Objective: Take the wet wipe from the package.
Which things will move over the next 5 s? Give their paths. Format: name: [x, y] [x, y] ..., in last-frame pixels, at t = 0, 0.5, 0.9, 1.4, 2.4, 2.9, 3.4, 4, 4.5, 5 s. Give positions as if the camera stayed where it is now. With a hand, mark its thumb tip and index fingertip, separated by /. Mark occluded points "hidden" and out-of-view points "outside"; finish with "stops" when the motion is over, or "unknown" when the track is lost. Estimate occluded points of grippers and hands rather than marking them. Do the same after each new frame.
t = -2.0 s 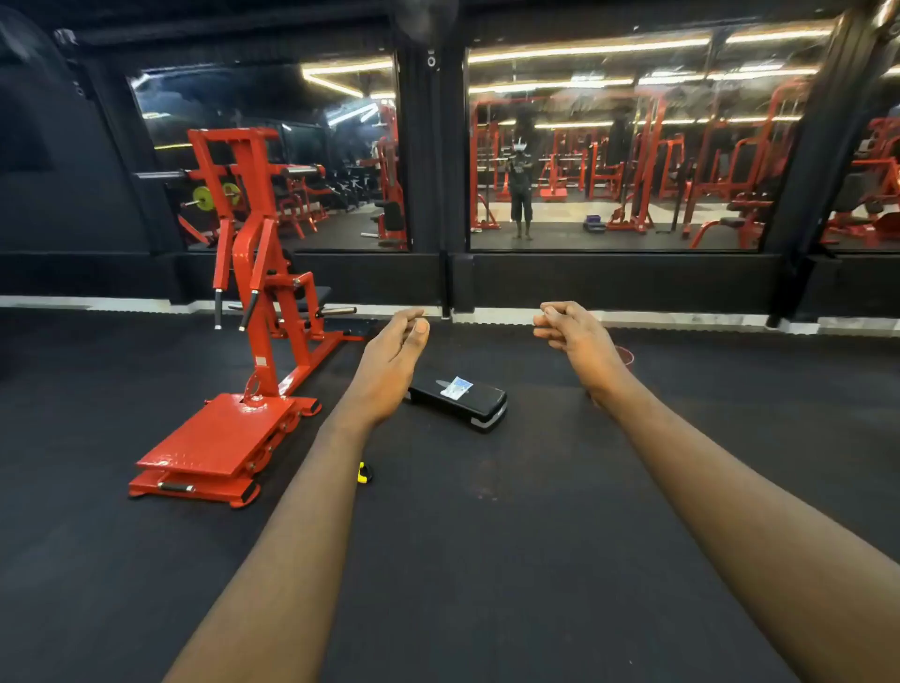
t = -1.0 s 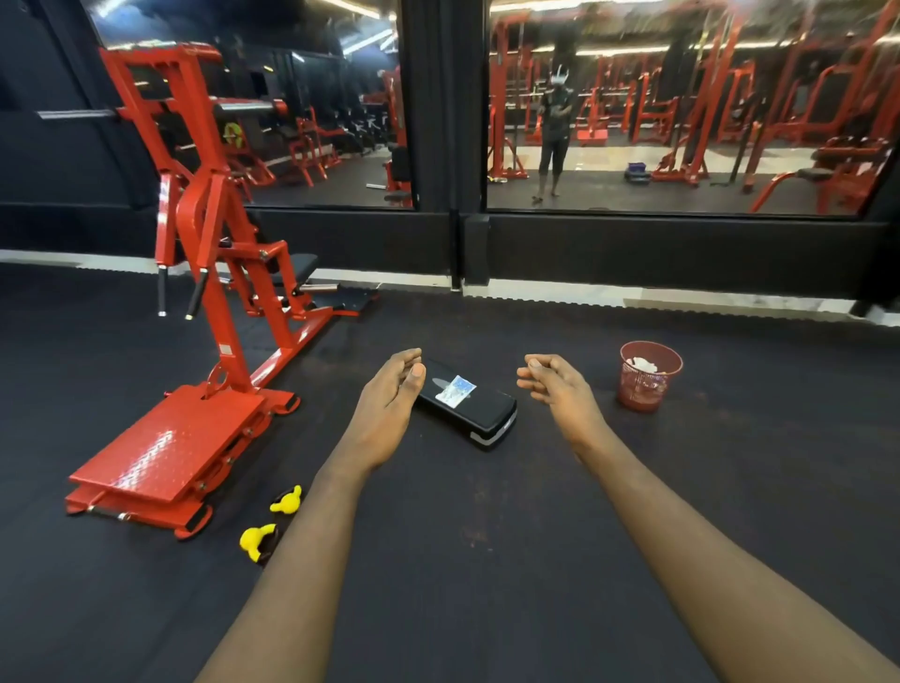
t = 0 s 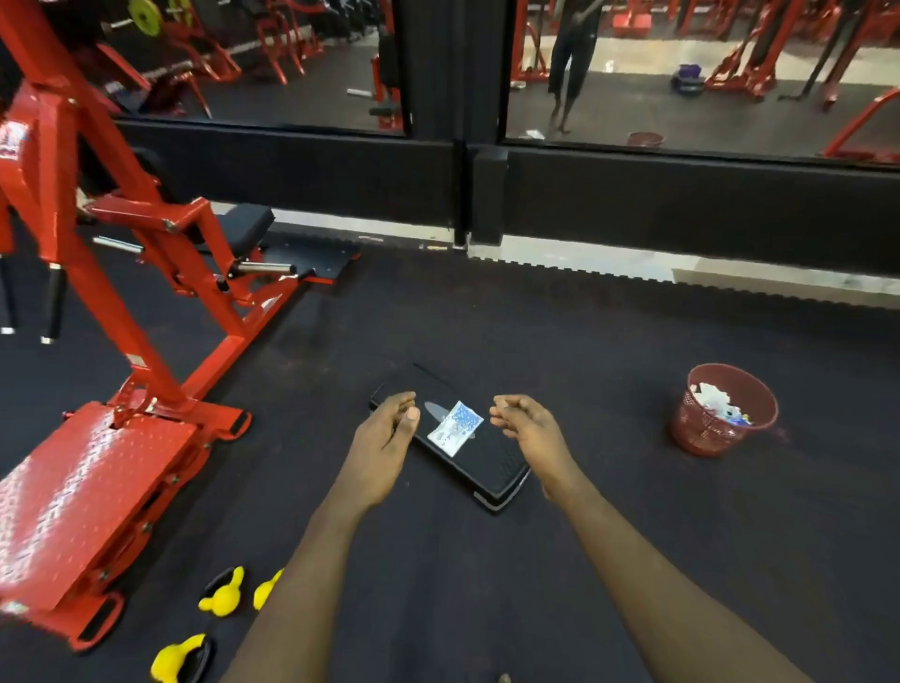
white wet wipe: hidden hidden hidden hidden hidden hidden hidden [458, 424] [461, 416] [475, 405]
left hand: [414, 409]/[418, 395] [433, 342]/[436, 343] [445, 382]/[447, 381] [451, 425]/[453, 419] [456, 430]/[458, 426] [442, 437]/[446, 433] [443, 436]/[448, 433] [448, 429]/[452, 426] [450, 428]/[448, 423] [467, 433]/[463, 422]
right hand: [499, 407]/[492, 406] [480, 348]/[478, 346] [468, 386]/[469, 382] [464, 430]/[465, 420] [467, 426]/[467, 427] [464, 429]/[461, 429] [460, 430]/[460, 428] [461, 424]/[459, 421] [467, 410]/[465, 410] [482, 401]/[478, 398]

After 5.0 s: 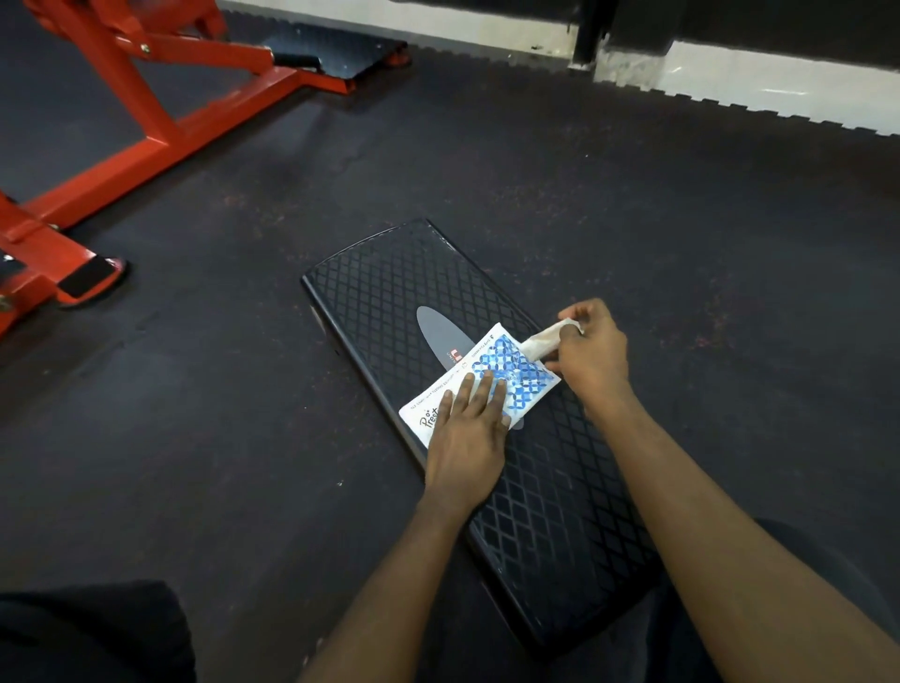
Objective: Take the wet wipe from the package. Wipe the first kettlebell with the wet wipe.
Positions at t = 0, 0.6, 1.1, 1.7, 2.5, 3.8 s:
white wet wipe: [547, 339] [528, 332] outside hidden hidden hidden
left hand: [503, 412]/[500, 377] [479, 320]/[484, 309] outside unknown
right hand: [572, 332]/[560, 319] [557, 329]/[543, 314] outside unknown

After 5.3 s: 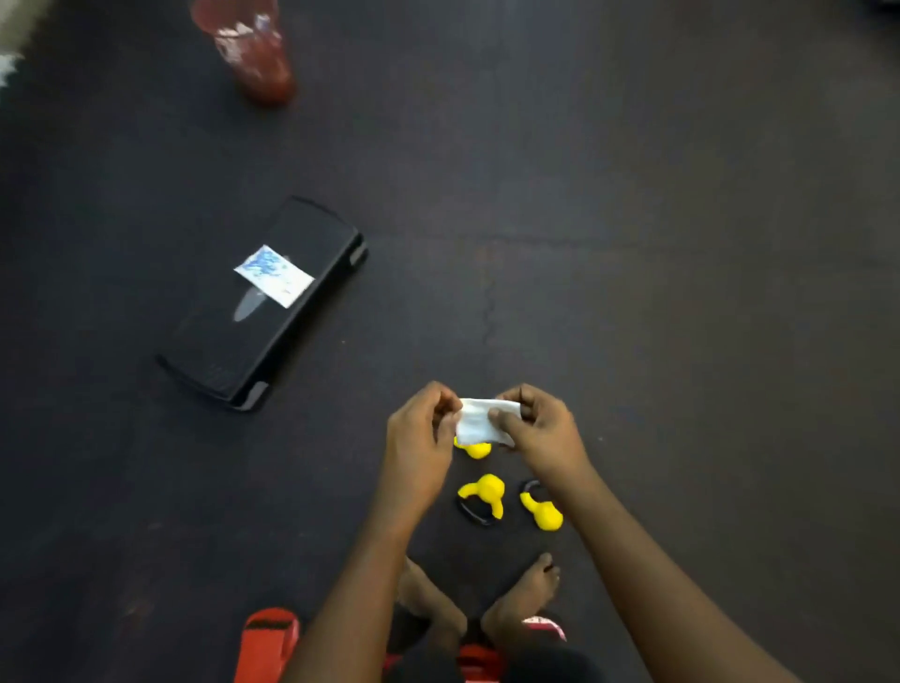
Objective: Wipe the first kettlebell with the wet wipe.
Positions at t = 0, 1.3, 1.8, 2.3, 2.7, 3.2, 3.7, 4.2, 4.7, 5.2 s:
white wet wipe: [485, 421] [503, 583] [512, 525] [513, 513] [531, 511] [517, 493] [507, 506] [493, 488] stops
left hand: [454, 422]/[459, 419] [483, 576]/[485, 579] [483, 518]/[487, 519] [478, 524]/[478, 514] [502, 502]/[496, 500] [496, 491]/[494, 496] [483, 497]/[481, 496] [471, 489]/[475, 487] stops
right hand: [498, 419]/[499, 421] [509, 579]/[507, 573] [517, 524]/[516, 524] [515, 514]/[517, 510] [536, 517]/[535, 508] [524, 499]/[525, 486] [506, 509]/[508, 500] [494, 493]/[492, 480] stops

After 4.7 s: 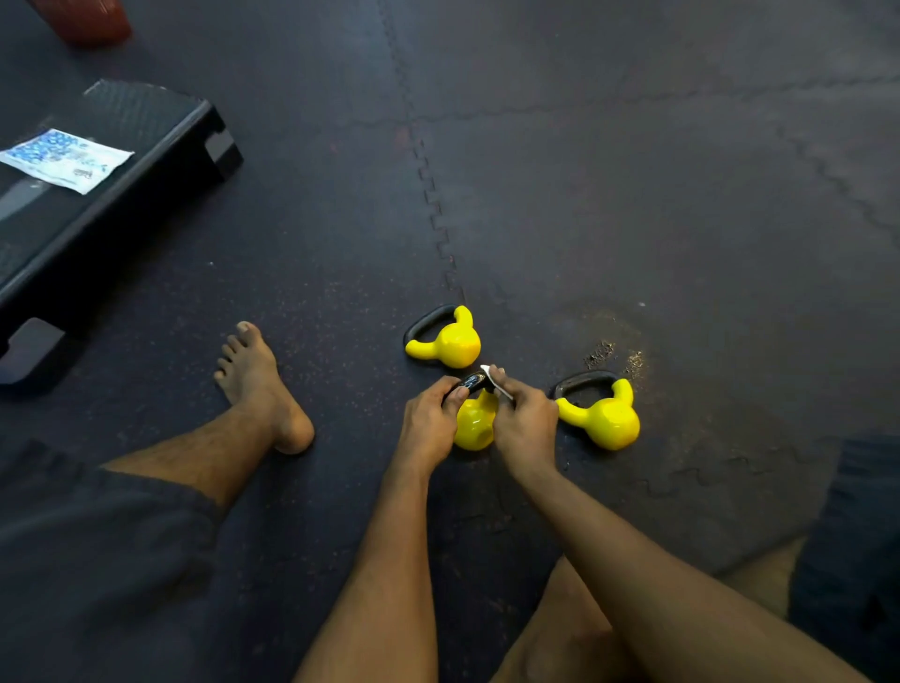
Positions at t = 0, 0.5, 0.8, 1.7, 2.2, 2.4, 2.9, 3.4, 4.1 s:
yellow kettlebell with black handle: [474, 415] [478, 417] [478, 419] [481, 419] [482, 418] [480, 418] [490, 424] stops
left hand: [462, 387]/[465, 387] [466, 388]/[470, 391] [468, 389]/[471, 393] [474, 389]/[474, 393] [476, 388]/[476, 391] [474, 388]/[475, 394] [493, 402]/[484, 403] [496, 408]/[482, 409] [492, 402]/[479, 408]
right hand: [501, 387]/[492, 367] [505, 378]/[494, 365] [504, 381]/[492, 365] [510, 384]/[503, 369] [513, 385]/[506, 367] [510, 387]/[502, 371] [520, 389]/[507, 384] [518, 393]/[510, 395] [523, 396]/[504, 389]

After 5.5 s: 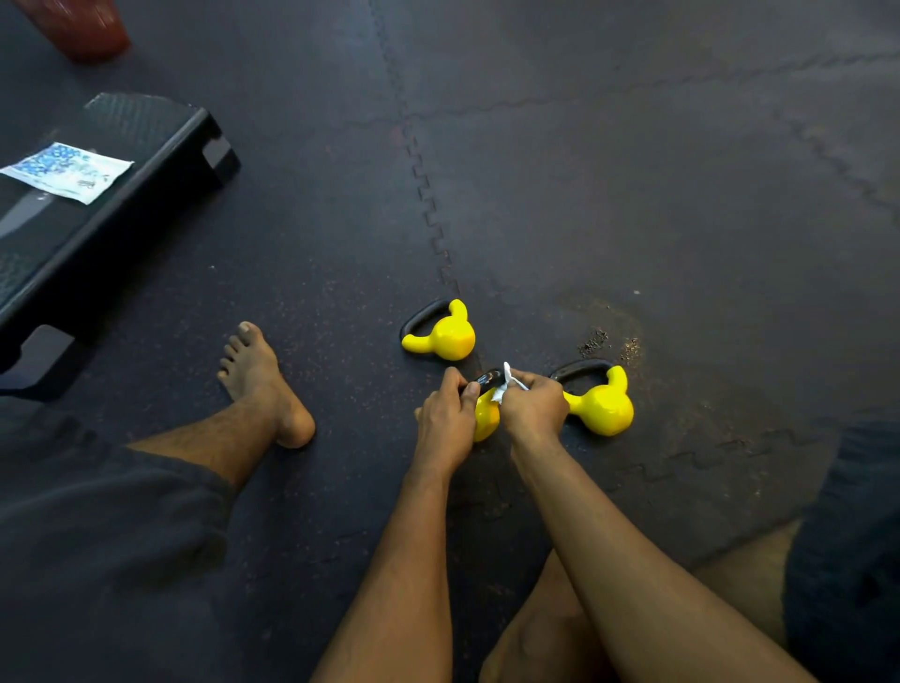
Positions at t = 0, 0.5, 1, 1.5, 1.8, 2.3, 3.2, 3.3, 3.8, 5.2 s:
white wet wipe: [508, 382] [509, 371] [525, 382] [523, 385] [530, 391] [520, 381] [533, 390] [508, 381] [519, 384] [534, 383]
yellow kettlebell with black handle: [485, 408] [485, 407] [480, 402] [488, 404] [493, 406] [490, 404] [503, 411] stops
left hand: [472, 385]/[466, 396] [479, 390]/[474, 395] [477, 378]/[451, 371] [488, 386]/[466, 365] [498, 391]/[475, 367] [495, 386]/[476, 375] [504, 395]/[492, 385] [505, 395]/[491, 385] [506, 393]/[492, 384] [498, 391]/[498, 389]
right hand: [509, 386]/[508, 372] [516, 379]/[505, 364] [532, 384]/[514, 375] [533, 387]/[509, 384] [535, 396]/[513, 390] [528, 405]/[519, 376] [541, 402]/[526, 381] [526, 401]/[512, 376] [539, 403]/[524, 378] [535, 383]/[534, 368]

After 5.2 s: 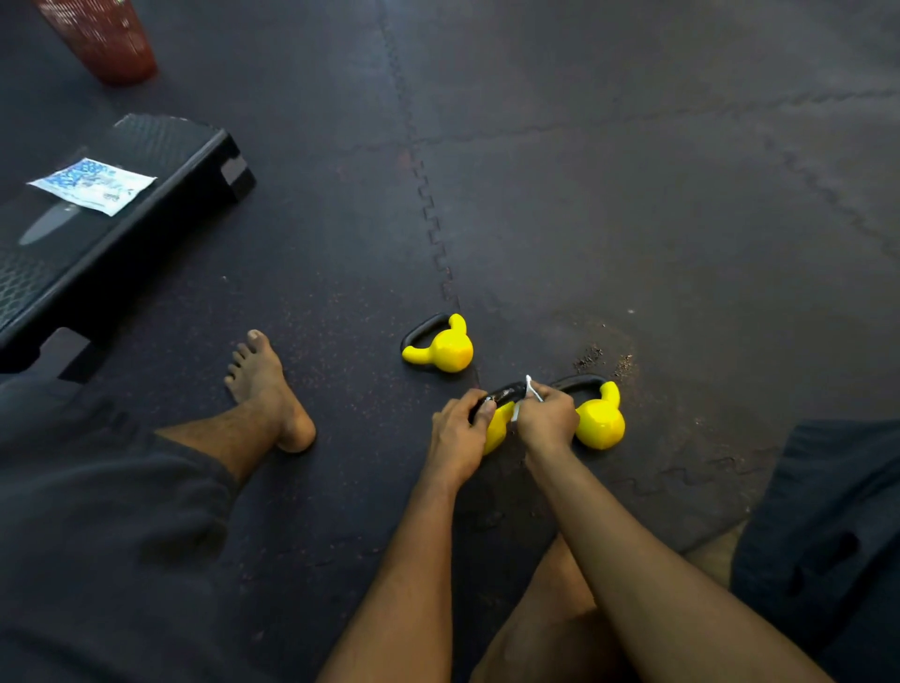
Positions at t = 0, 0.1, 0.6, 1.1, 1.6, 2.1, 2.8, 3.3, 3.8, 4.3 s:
white wet wipe: [527, 394] [516, 386] [520, 385] [517, 389] [526, 403] [496, 410] [493, 419] [496, 421] [488, 415] [513, 399]
yellow kettlebell with black handle: [495, 420] [493, 421] [498, 420] [503, 420] [500, 422] [501, 430] [496, 437] [496, 435] [495, 437] [501, 440]
left hand: [492, 401]/[492, 400] [490, 401]/[492, 399] [495, 405]/[495, 400] [528, 466]/[489, 374] [522, 469]/[487, 374] [523, 478]/[486, 379] [525, 486]/[484, 386] [526, 477]/[482, 385] [524, 478]/[482, 387] [483, 395]/[487, 394]
right hand: [528, 395]/[527, 380] [522, 393]/[519, 376] [532, 399]/[522, 377] [524, 394]/[512, 380] [521, 403]/[508, 393] [513, 403]/[497, 406] [496, 404]/[488, 412] [495, 404]/[490, 415] [493, 405]/[484, 412] [505, 398]/[500, 405]

